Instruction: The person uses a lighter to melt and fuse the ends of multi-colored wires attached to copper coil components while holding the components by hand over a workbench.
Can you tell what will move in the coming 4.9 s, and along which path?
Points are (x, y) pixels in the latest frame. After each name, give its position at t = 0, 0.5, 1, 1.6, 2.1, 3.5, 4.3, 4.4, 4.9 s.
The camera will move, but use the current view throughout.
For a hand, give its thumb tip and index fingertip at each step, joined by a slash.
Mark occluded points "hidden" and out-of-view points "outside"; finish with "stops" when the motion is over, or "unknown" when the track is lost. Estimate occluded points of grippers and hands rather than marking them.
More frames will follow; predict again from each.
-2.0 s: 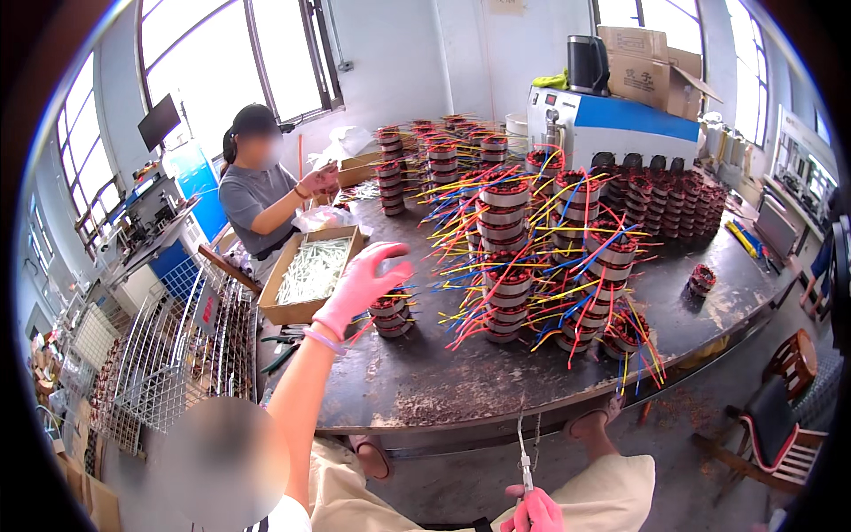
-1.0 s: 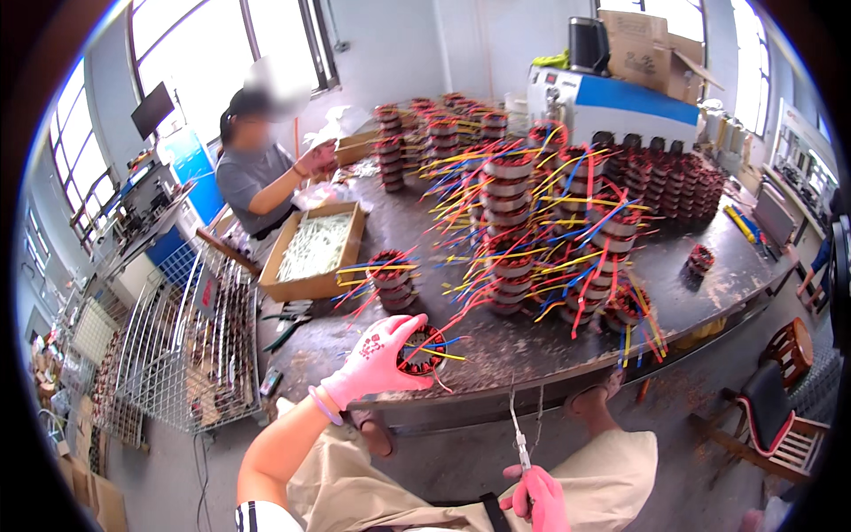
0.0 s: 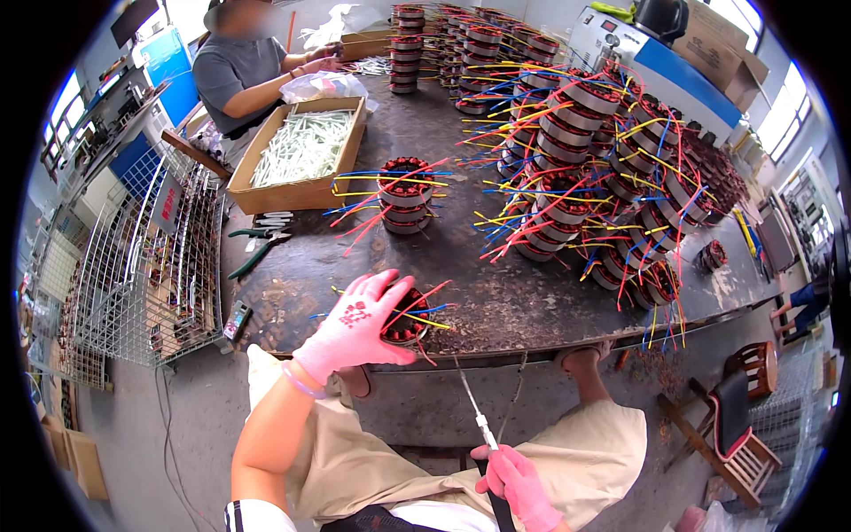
copper coil stator with colored wires: (403, 317) (404, 310) (398, 291) (394, 295) (398, 296) (397, 317) stops
gas torch with thin metal nozzle: (489, 439) (474, 434) (504, 435) (502, 436) (508, 433) (494, 436) (485, 435) (481, 435) (474, 434)
left hand: (408, 357)/(408, 278) (398, 347)/(406, 274) (369, 324)/(363, 291) (372, 334)/(387, 346) (378, 328)/(400, 263) (409, 357)/(409, 280) (416, 353)/(402, 276) (399, 353)/(392, 276) (398, 349)/(398, 276)
right hand: (496, 452)/(474, 453) (482, 448)/(460, 451) (510, 447)/(485, 451) (514, 448)/(485, 452) (519, 447)/(492, 448) (503, 451)/(480, 452) (491, 450)/(470, 452) (488, 451)/(467, 452) (480, 450)/(458, 452)

